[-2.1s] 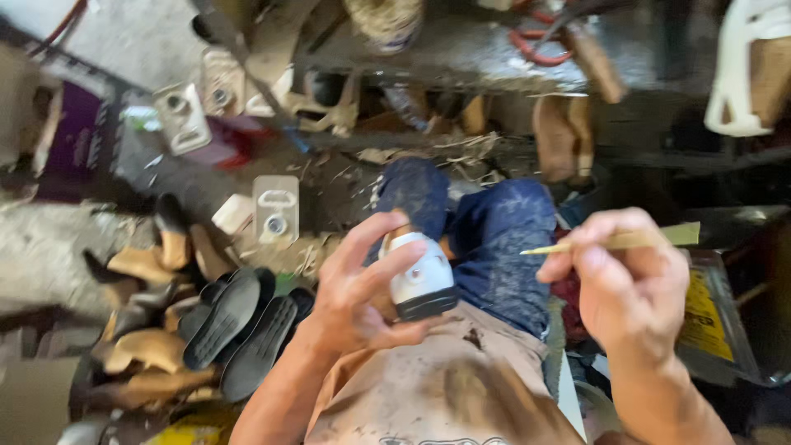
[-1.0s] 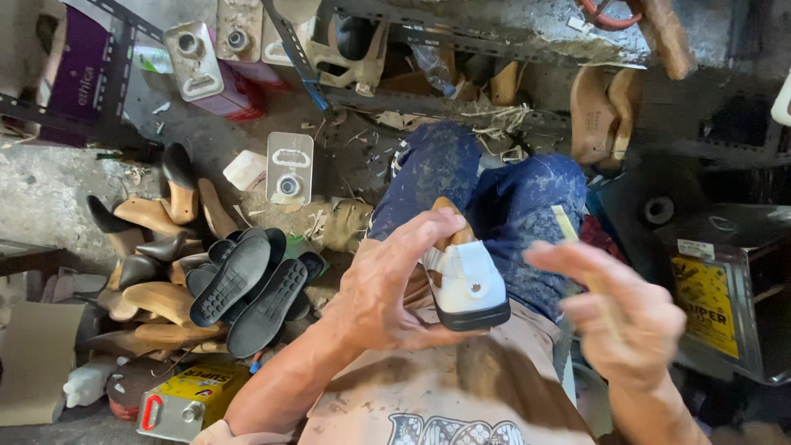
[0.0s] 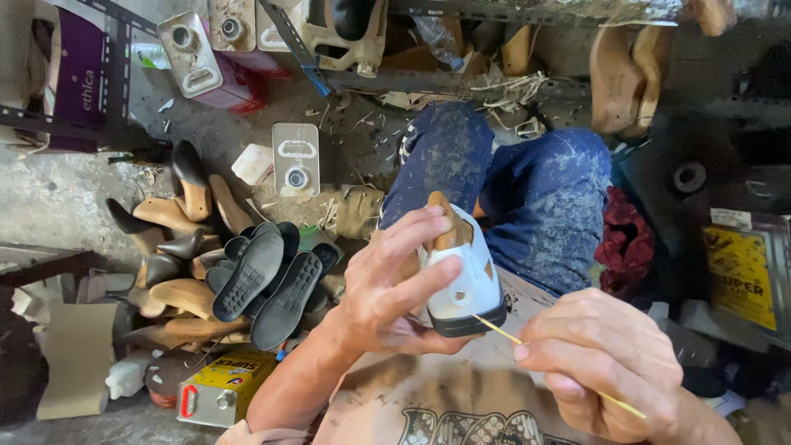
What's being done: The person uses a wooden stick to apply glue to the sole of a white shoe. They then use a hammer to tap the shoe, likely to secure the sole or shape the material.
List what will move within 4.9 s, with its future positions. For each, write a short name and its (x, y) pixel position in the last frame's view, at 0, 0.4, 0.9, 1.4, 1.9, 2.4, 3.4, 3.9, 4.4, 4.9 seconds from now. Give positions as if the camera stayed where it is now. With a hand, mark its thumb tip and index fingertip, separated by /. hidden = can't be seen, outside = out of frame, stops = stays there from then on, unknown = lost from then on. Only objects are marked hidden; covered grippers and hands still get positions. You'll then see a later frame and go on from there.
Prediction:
white shoe with black sole on a wooden last: (460, 272) (427, 260) (407, 254) (405, 254) (394, 255) (386, 258) (493, 212) (495, 209) stops
thin wooden glue stick: (559, 366) (517, 341) (489, 304) (473, 298) (466, 288) (483, 271) (571, 205) (560, 263) (571, 255) (583, 255)
left hand: (477, 331)/(454, 265) (422, 344)/(401, 273) (395, 326)/(359, 276) (381, 326)/(344, 279) (366, 334)/(326, 283) (356, 330)/(325, 285) (471, 261)/(505, 250) (465, 248)/(502, 241) (458, 249)/(501, 243) (465, 248)/(504, 243)
right hand: (554, 380)/(523, 351) (523, 349)/(488, 336) (493, 305)/(466, 303) (477, 299)/(451, 301) (471, 290)/(446, 285) (486, 270)/(465, 270) (554, 228)/(552, 202) (562, 269)/(546, 261) (573, 253)/(556, 252) (589, 253)/(566, 251)

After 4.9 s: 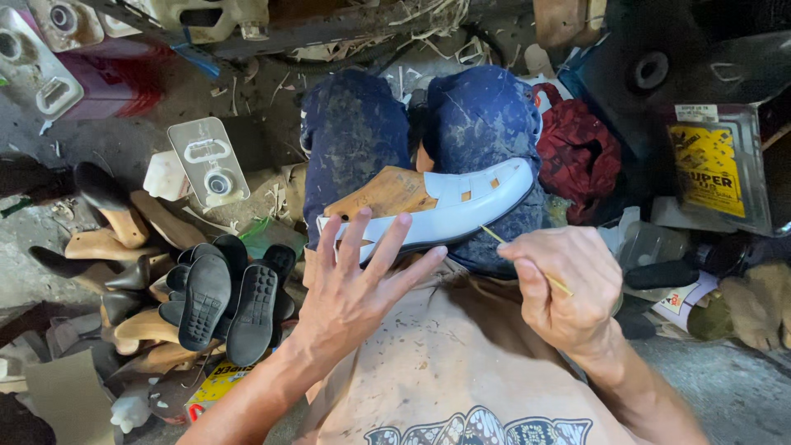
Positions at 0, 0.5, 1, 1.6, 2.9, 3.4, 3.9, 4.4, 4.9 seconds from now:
white shoe with black sole on a wooden last: (426, 208) (430, 207) (433, 202) (483, 229) (478, 257) (486, 263) (477, 259) stops
thin wooden glue stick: (526, 260) (570, 232) (575, 233) (575, 236) (634, 280) (567, 375) (591, 377) (585, 375) (602, 347)
left hand: (398, 263)/(440, 248) (394, 260)/(439, 247) (394, 252)/(438, 245) (451, 260)/(445, 203) (521, 318)/(509, 264) (545, 314)/(539, 269) (535, 314)/(526, 267) (524, 316)/(513, 264) (507, 310)/(500, 260)
right hand: (531, 262)/(508, 253) (579, 232)/(552, 227) (586, 239)/(555, 229) (535, 287)/(548, 241) (637, 289)/(603, 268) (547, 384)/(535, 350) (579, 383)/(561, 349) (585, 385)/(555, 347) (618, 355)/(571, 330)

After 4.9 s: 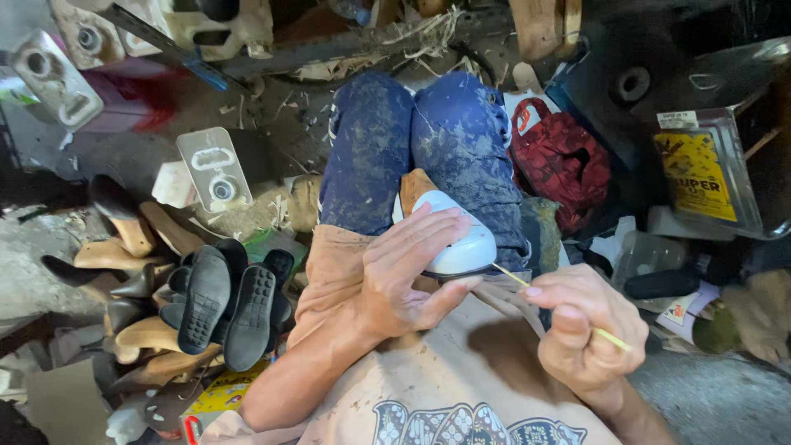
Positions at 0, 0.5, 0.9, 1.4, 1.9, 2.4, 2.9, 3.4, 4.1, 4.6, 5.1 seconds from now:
white shoe with black sole on a wooden last: (447, 229) (401, 214) (402, 220) (393, 216) (382, 212) (378, 209) (376, 206) (375, 205) (370, 213) (402, 188) (409, 195)
thin wooden glue stick: (561, 307) (512, 302) (482, 326) (467, 305) (450, 257) (445, 240) (453, 213) (473, 198) (424, 143) (548, 160) (497, 208)
left hand: (474, 276)/(466, 230) (415, 287)/(387, 227) (412, 293)/(387, 242) (390, 293)/(359, 258) (346, 289)/(327, 261) (337, 291)/(308, 258) (333, 288)/(305, 256) (325, 280)/(297, 256) (302, 280)/(288, 252) (327, 255)/(317, 225) (335, 264)/(328, 240)
right hand: (572, 308)/(537, 297) (515, 317)/(475, 287) (477, 337)/(447, 318) (469, 308)/(437, 303) (454, 252)/(429, 257) (446, 237)/(423, 242) (451, 208)/(434, 213) (478, 191)/(449, 198) (455, 219)/(408, 147) (545, 164)/(529, 129) (496, 204)/(476, 204)

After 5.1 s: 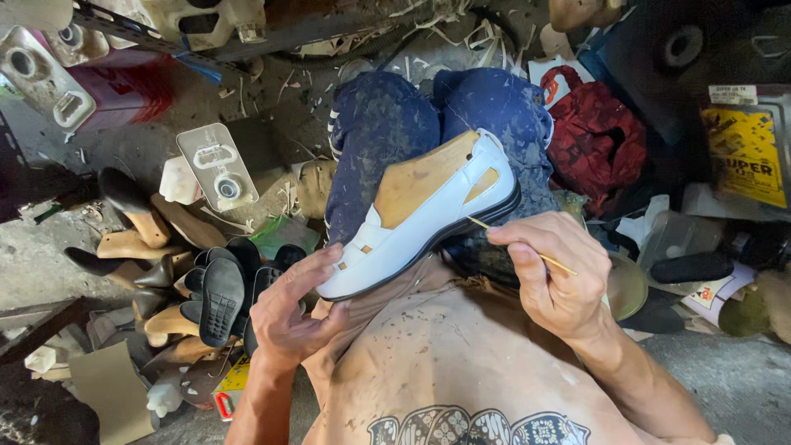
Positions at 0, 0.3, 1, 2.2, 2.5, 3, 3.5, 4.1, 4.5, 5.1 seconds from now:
white shoe with black sole on a wooden last: (420, 214) (421, 217) (417, 215) (579, 303) (608, 277) (599, 286) (620, 309) (420, 220) (421, 213) (461, 237)
thin wooden glue stick: (523, 246) (530, 244) (578, 207) (703, 277) (720, 293) (710, 298) (728, 244) outside outside outside
metal pincers: hidden hidden hidden hidden hidden hidden hidden hidden outside (549, 317)
left hand: (341, 293)/(331, 270) (342, 295)/(332, 273) (338, 290)/(329, 268) (597, 386)/(571, 307) (638, 393)/(643, 311) (644, 414)/(630, 313) (646, 386)/(662, 295) (420, 177)/(423, 133) (435, 198)/(420, 129) (454, 238)/(464, 170)
right hand: (522, 246)/(498, 236) (525, 244)/(505, 236) (584, 201)/(549, 204) (609, 338)/(680, 250) (659, 334)/(695, 254) (652, 351)/(683, 276) (619, 313)/(697, 201) outside outside (569, 347)/(566, 340)

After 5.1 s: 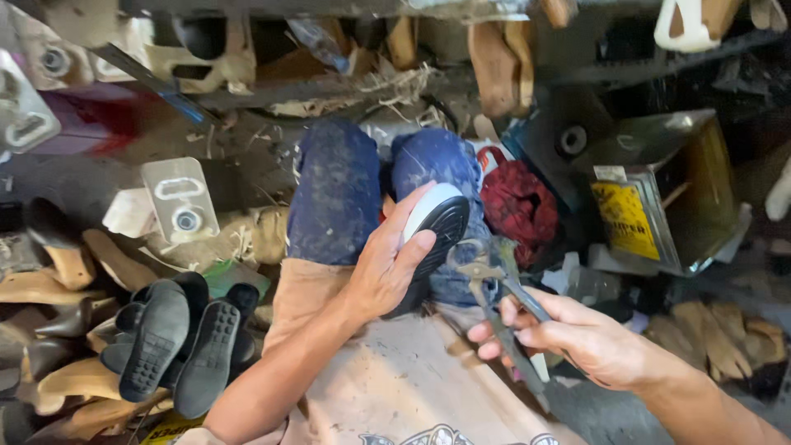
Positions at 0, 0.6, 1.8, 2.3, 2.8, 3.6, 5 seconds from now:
white shoe with black sole on a wooden last: (430, 237) (402, 238) (393, 286) (395, 334) (410, 358) (400, 319) (388, 338)
metal pincers: (501, 309) (469, 277) hidden hidden hidden hidden hidden
left hand: (427, 233)/(430, 187) (399, 192)/(398, 164) (321, 230)/(406, 200) (371, 434)/(321, 282) outside/(343, 321) (340, 402)/(326, 232) (379, 396)/(333, 259)
right hand: (518, 333)/(515, 328) (474, 304)/(477, 305) (466, 330)/(389, 245) (429, 370)/(445, 288) (466, 310)/(427, 320) (437, 361)/(451, 298) (428, 381)/(430, 311)

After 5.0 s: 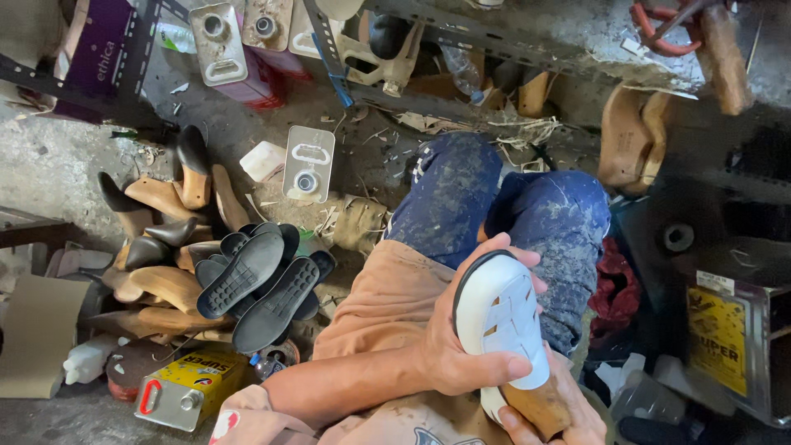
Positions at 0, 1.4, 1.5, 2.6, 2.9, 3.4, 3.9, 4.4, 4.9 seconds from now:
white shoe with black sole on a wooden last: (504, 336) (504, 338) (506, 339) (497, 340) (501, 337) (526, 318) (504, 215) (510, 206) (512, 207)
left hand: (522, 367)/(506, 240) (519, 362)/(510, 239) (523, 370)/(515, 243) (499, 351)/(511, 249) (495, 362)/(496, 254) (540, 372)/(547, 245) (505, 203)/(585, 209) (517, 206)/(580, 205) (514, 202)/(572, 188)
right hand: (508, 400)/(531, 334) (510, 405)/(546, 350) (514, 404)/(550, 352) (504, 431)/(539, 351) (511, 426)/(541, 344) (529, 407)/(556, 327) (790, 111)/(789, 99) outside (719, 159)/(714, 156)

